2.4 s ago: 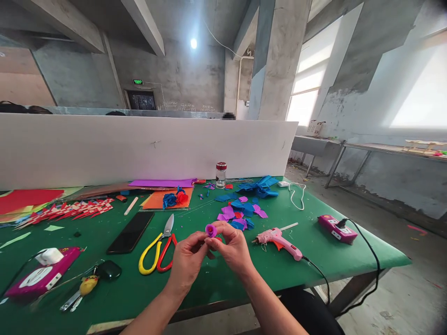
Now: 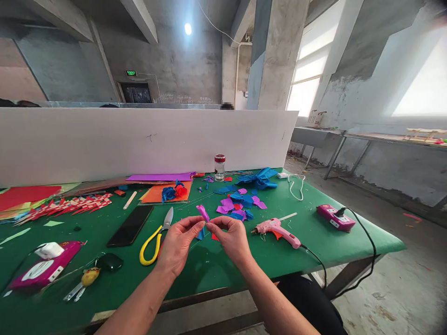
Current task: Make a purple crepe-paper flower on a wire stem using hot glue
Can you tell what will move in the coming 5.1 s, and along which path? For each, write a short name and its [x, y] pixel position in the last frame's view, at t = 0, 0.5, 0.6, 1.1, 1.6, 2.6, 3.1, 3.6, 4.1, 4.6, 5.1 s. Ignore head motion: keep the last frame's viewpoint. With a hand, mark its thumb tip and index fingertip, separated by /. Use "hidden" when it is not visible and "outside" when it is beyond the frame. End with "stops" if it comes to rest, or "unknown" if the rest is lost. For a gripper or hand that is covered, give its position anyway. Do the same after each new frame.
pink hot glue gun: [277, 229] [277, 229] [277, 229] [277, 229] [271, 222] [230, 210] stops
left hand: [206, 222]/[204, 218] [206, 224]/[205, 222] [207, 225]/[205, 224] [206, 223]/[203, 222] [206, 224]/[205, 226] stops
right hand: [207, 223]/[207, 226] [203, 227]/[203, 234] [203, 227]/[203, 234] [271, 218]/[267, 218] [279, 227]/[283, 232] [245, 223]/[241, 210] [242, 224]/[239, 213] [243, 224]/[240, 216] stops

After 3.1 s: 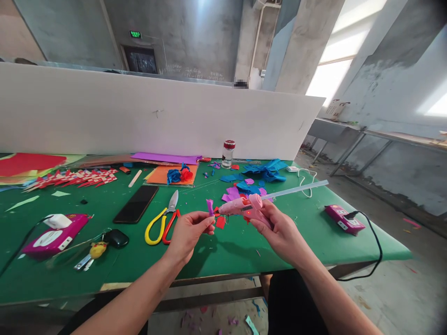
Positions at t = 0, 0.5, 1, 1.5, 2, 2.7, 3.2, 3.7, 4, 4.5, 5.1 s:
pink hot glue gun: [248, 207] [248, 207] [249, 207] [249, 207] [249, 207] [249, 206] [249, 206] [248, 206] [248, 207] [248, 207] [259, 204]
right hand: [253, 219]/[250, 207] [254, 219]/[251, 210] [254, 220]/[250, 210] [255, 220]/[250, 209] [254, 218]/[251, 211] [254, 218]/[252, 212] [254, 218]/[251, 210] [254, 219]/[251, 210] [254, 220]/[252, 214] [255, 220]/[253, 214] [265, 214]/[264, 214]

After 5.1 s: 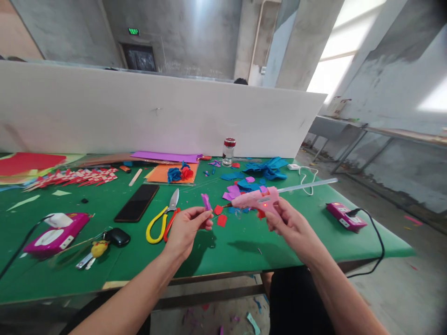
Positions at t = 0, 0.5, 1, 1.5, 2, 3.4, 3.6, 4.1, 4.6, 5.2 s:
purple crepe-paper flower on wire stem: [207, 202] [200, 198] [202, 198] [204, 201] [204, 202] [217, 200] [213, 202] [211, 203] [212, 203] [213, 200]
pink hot glue gun: [261, 201] [280, 214] [281, 218] stops
left hand: [214, 211]/[212, 213] [208, 208]/[208, 210] [210, 208]/[209, 210] [213, 212]/[212, 211] [214, 211]/[211, 212] [223, 220]/[224, 217] [222, 218]/[222, 221] stops
right hand: [267, 212]/[266, 212] [287, 219]/[284, 220] [267, 207]/[264, 203] [214, 211]/[208, 207] [215, 213]/[209, 209] [217, 208]/[214, 210] [214, 210]/[211, 213] [214, 211]/[211, 211] [213, 213]/[210, 214] [211, 216]/[210, 213]

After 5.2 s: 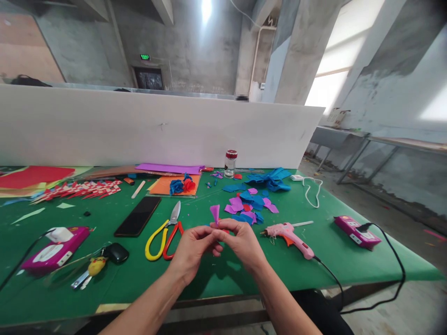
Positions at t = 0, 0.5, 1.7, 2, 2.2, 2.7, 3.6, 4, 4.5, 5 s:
purple crepe-paper flower on wire stem: [215, 214] [217, 217] [210, 231] [213, 226] [217, 219] [214, 221] [197, 200] [211, 210] [206, 202] [210, 205]
purple crepe-paper petal: hidden hidden hidden hidden hidden hidden hidden [235, 205] [221, 230] [216, 238]
left hand: [222, 232]/[223, 235] [225, 235]/[227, 239] [226, 238]/[220, 248] [226, 241]/[221, 246] [225, 236]/[224, 241] [228, 238]/[224, 240] [200, 218]/[200, 219] [206, 223]/[205, 227] [213, 229]/[211, 222] [214, 230]/[214, 232]
right hand: [213, 231]/[212, 228] [217, 230]/[214, 234] [212, 235]/[212, 239] [213, 234]/[215, 239] [215, 231]/[215, 234] [216, 230]/[213, 232] [247, 200]/[249, 204] [236, 203]/[237, 200] [223, 227]/[218, 218] [217, 239]/[218, 239]

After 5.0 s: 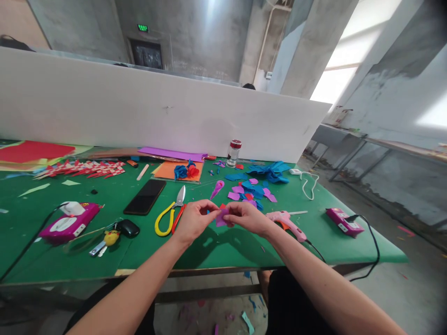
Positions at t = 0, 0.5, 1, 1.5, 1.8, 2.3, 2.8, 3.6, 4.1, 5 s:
purple crepe-paper flower on wire stem: [218, 189] [222, 192] [215, 186] [220, 191] [223, 202] [221, 196] [220, 204] stops
pink hot glue gun: [284, 221] [284, 221] [284, 221] [284, 221] [283, 219] [291, 212] [261, 211] [244, 215] [242, 215] [239, 216]
purple crepe-paper petal: [222, 218] [223, 219] [220, 212] [225, 220] [223, 226] [223, 224] [219, 231] stops
left hand: [222, 211]/[220, 213] [220, 213]/[219, 216] [219, 208]/[216, 210] [224, 213]/[221, 217] [223, 221]/[219, 224] [224, 218]/[219, 221] [215, 226]/[214, 228] stops
right hand: [223, 219]/[224, 219] [225, 217]/[224, 222] [193, 332]/outside [304, 229]/[303, 227] [287, 224]/[292, 229] [296, 219]/[291, 220] [258, 229]/[255, 223] [250, 231]/[245, 227] [249, 233]/[245, 231] [246, 234]/[243, 232]

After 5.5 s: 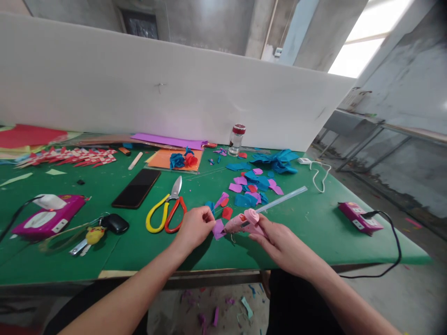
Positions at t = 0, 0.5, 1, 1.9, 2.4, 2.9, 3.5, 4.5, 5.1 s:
purple crepe-paper flower on wire stem: [221, 200] [221, 200] [222, 200] [222, 200] [222, 200] [215, 186] [195, 169] [218, 185] [224, 181]
pink hot glue gun: [246, 222] [251, 220] [243, 223] [250, 220] [257, 218] [276, 219] [299, 220] stops
purple crepe-paper petal: [218, 229] [219, 229] [218, 228] [219, 230] [220, 229] [220, 217] [210, 205] [216, 218] [244, 192]
left hand: [214, 224]/[213, 226] [214, 224]/[213, 226] [213, 224]/[213, 227] [213, 224]/[213, 226] [214, 223]/[213, 226] [218, 212]/[210, 214] [205, 198]/[196, 201] [213, 210]/[207, 211] [216, 198]/[217, 202]
right hand: [252, 234]/[250, 233] [257, 231]/[252, 227] [248, 235]/[244, 230] [256, 230]/[251, 223] [262, 226]/[257, 219] unknown

